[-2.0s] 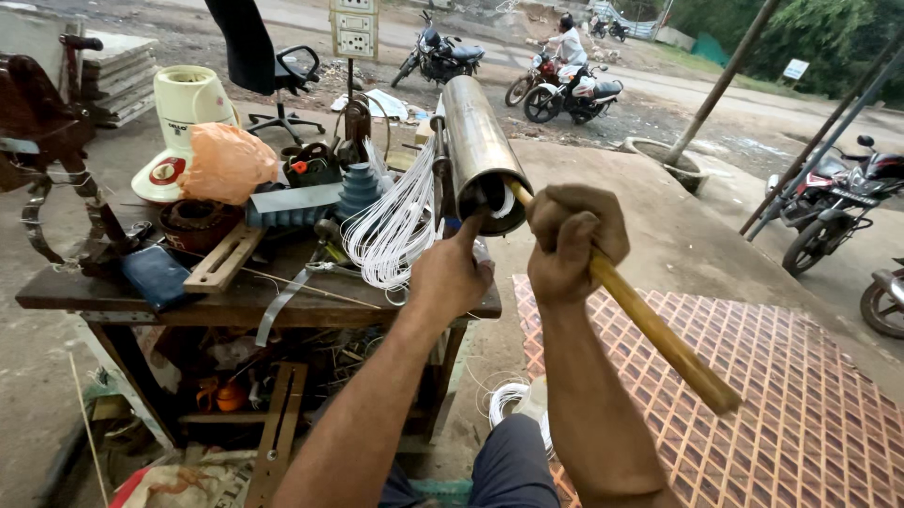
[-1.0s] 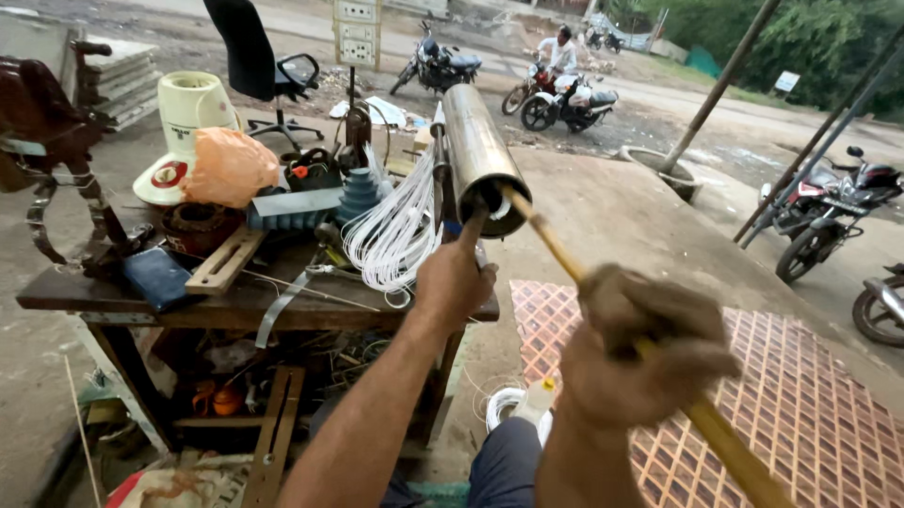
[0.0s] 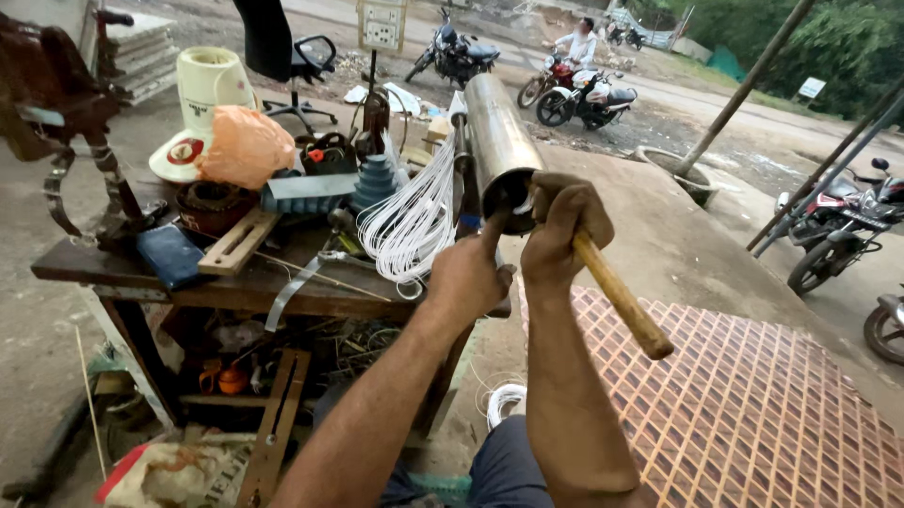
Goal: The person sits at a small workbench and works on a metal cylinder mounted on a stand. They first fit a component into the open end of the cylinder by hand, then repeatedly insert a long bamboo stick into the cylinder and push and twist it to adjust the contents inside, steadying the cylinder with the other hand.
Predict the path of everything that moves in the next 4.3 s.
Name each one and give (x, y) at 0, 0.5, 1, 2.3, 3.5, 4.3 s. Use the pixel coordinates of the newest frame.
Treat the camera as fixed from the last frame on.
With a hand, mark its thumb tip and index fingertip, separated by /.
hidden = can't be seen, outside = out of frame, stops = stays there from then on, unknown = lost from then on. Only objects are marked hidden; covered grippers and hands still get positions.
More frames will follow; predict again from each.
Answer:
bamboo stick: (588, 254) (645, 315) (632, 318) (697, 381) (565, 310) (564, 302)
steel cylinder: (500, 147) (511, 167) (511, 149) (516, 149) (513, 147) (508, 143)
left hand: (509, 271)/(501, 202) (505, 281)/(503, 213) (507, 273)/(501, 217) (518, 241)/(508, 204) (514, 243)/(503, 207) (506, 243)/(496, 215)
right hand: (582, 184)/(543, 180) (769, 403)/(673, 304) (762, 470)/(676, 384) (900, 491)/outside (532, 275)/(570, 230) (541, 235)/(563, 199)

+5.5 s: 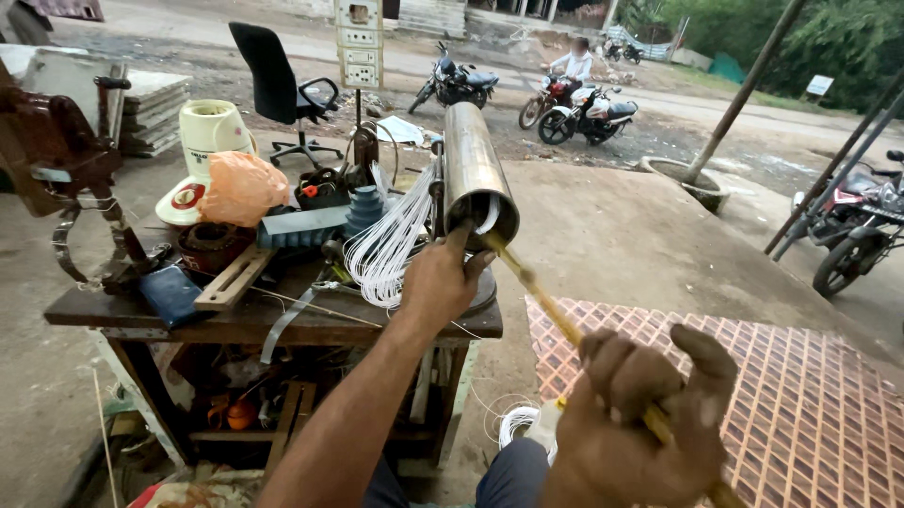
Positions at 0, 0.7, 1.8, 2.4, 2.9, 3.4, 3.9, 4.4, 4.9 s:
bamboo stick: (586, 346) (552, 341) (536, 313) (537, 319) (558, 322) (603, 357) (560, 353) (541, 328) (540, 314)
left hand: (488, 254)/(469, 224) (486, 257)/(473, 228) (482, 236)/(471, 223) stops
right hand: (690, 392)/(666, 343) (542, 281)/(541, 255) (521, 250)/(527, 224) (520, 257)/(524, 230) (552, 255)/(531, 238) (626, 316)/(582, 294) (560, 321)/(538, 302) (530, 273)/(514, 259) (526, 254)/(511, 242)

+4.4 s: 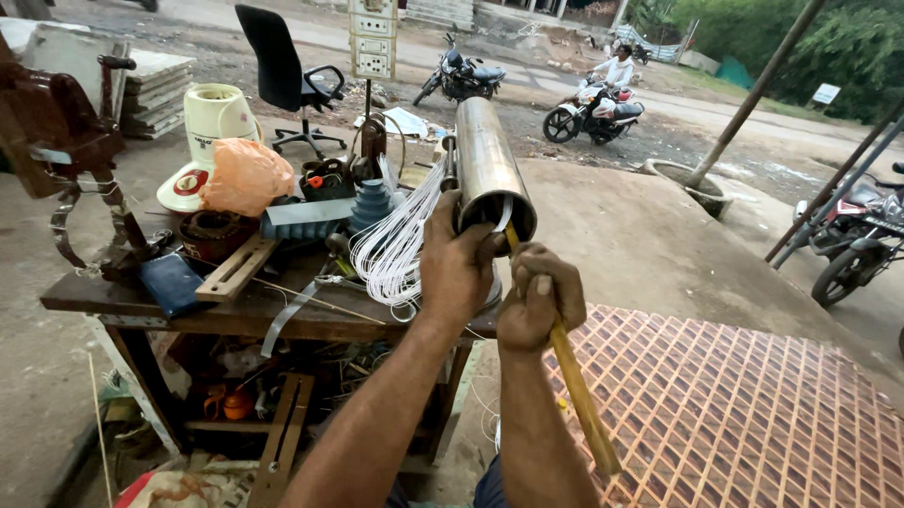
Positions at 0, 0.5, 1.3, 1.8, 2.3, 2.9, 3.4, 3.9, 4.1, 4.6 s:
bamboo stick: (559, 339) (558, 324) (580, 321) (627, 380) (580, 366) (579, 329) (588, 378) (562, 348) (563, 326) (585, 344)
right hand: (550, 280)/(533, 265) (547, 261)/(531, 247) (584, 260)/(536, 257) (682, 359)/(596, 356) (579, 318)/(540, 302) (580, 255)/(538, 271) (680, 462)/(612, 432) (557, 292)/(526, 287) (553, 264)/(522, 267) (577, 281)/(541, 289)

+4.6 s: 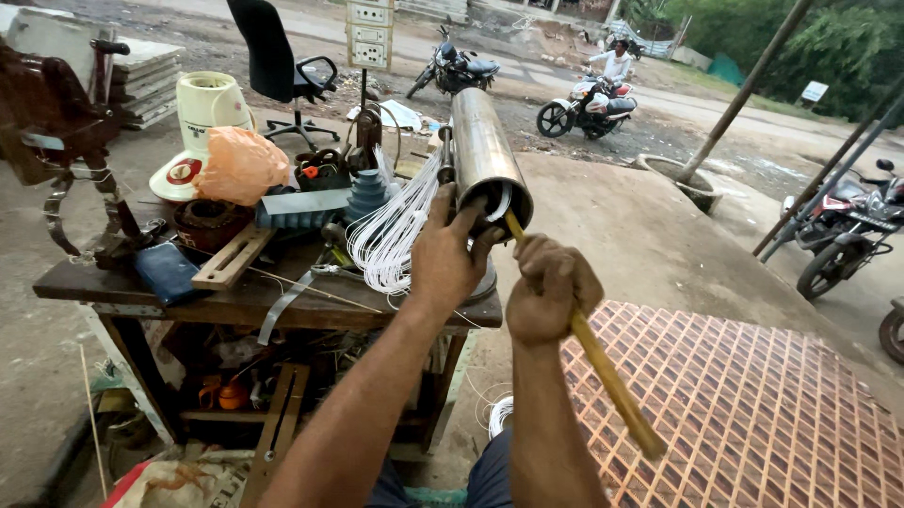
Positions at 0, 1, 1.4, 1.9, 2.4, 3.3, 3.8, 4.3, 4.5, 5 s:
bamboo stick: (579, 325) (540, 313) (541, 308) (562, 348) (552, 330) (560, 305) (564, 316) (571, 344) (583, 342) (568, 320)
left hand: (493, 231)/(481, 202) (491, 227)/(481, 219) (486, 230)/(481, 212) (488, 232)/(484, 203) (493, 229)/(480, 220) (492, 226)/(481, 219) (492, 233)/(481, 212) (489, 232)/(481, 211) (490, 235)/(480, 214) (489, 235)/(480, 222)
right hand: (572, 264)/(537, 273) (528, 248)/(510, 251) (529, 239)/(511, 256) (594, 406)/(561, 398) (544, 268)/(521, 269) (559, 251)/(524, 241) (580, 257)/(530, 256) (704, 463)/(595, 412) (687, 435)/(595, 394) (555, 275)/(524, 254)

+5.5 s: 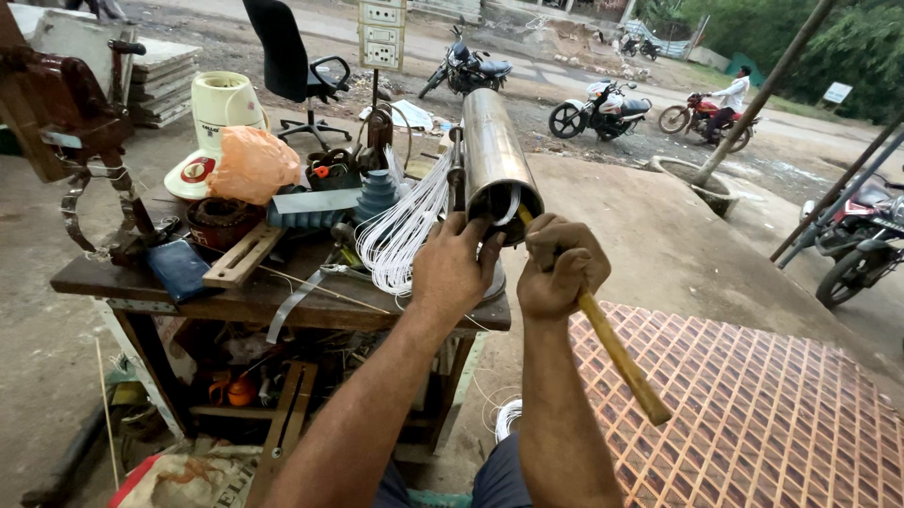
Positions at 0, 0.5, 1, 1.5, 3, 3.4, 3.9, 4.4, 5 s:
bamboo stick: (588, 305) (634, 347) (662, 379) (708, 427) (672, 354) (673, 352) (626, 301) (637, 289) (658, 385)
left hand: (499, 238)/(488, 222) (501, 241)/(489, 215) (505, 241)/(491, 215) (500, 256)/(483, 173) (518, 244)/(500, 215) (514, 225)/(496, 211) (509, 233)/(492, 226) (519, 226)/(499, 211) (526, 224)/(495, 190)
right hand: (584, 255)/(539, 240) (643, 302)/(576, 284) (869, 487)/(753, 435) outside/(819, 507) (669, 330)/(599, 288) (670, 327)/(606, 287) (627, 259)/(577, 230) (651, 233)/(570, 232) (701, 359)/(597, 333)

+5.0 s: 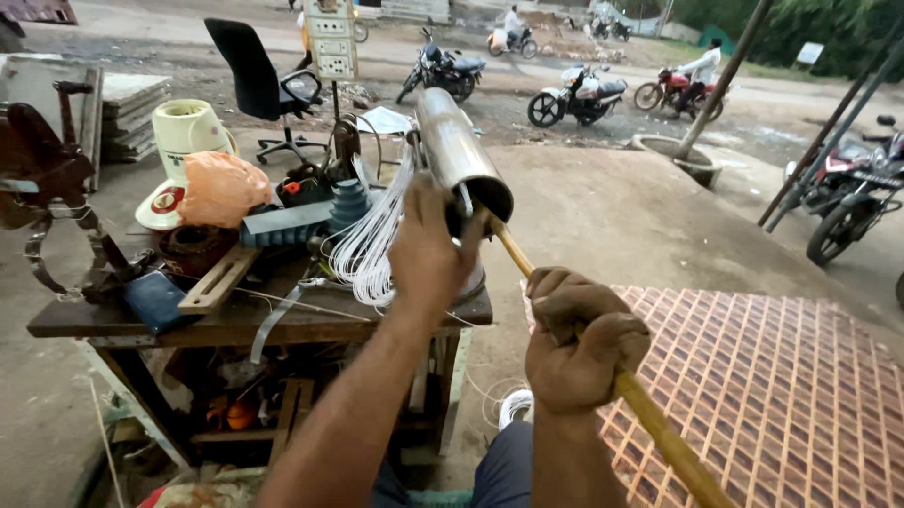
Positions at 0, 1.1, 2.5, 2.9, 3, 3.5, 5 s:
bamboo stick: (600, 356) (630, 366) (728, 353) (693, 338) (693, 342) (546, 356) (486, 445)
left hand: (481, 215)/(447, 186) (457, 211)/(453, 203) (500, 239)/(545, 164) (588, 202)/(592, 133) (526, 162)/(523, 120) (376, 116)/(352, 102) (450, 171)/(463, 157)
right hand: (634, 326)/(544, 313) (671, 360)/(578, 336) (866, 440)/(845, 474) (774, 357)/(771, 370) (752, 345)/(748, 356) (523, 367)/(519, 374) (476, 468)/(488, 471)

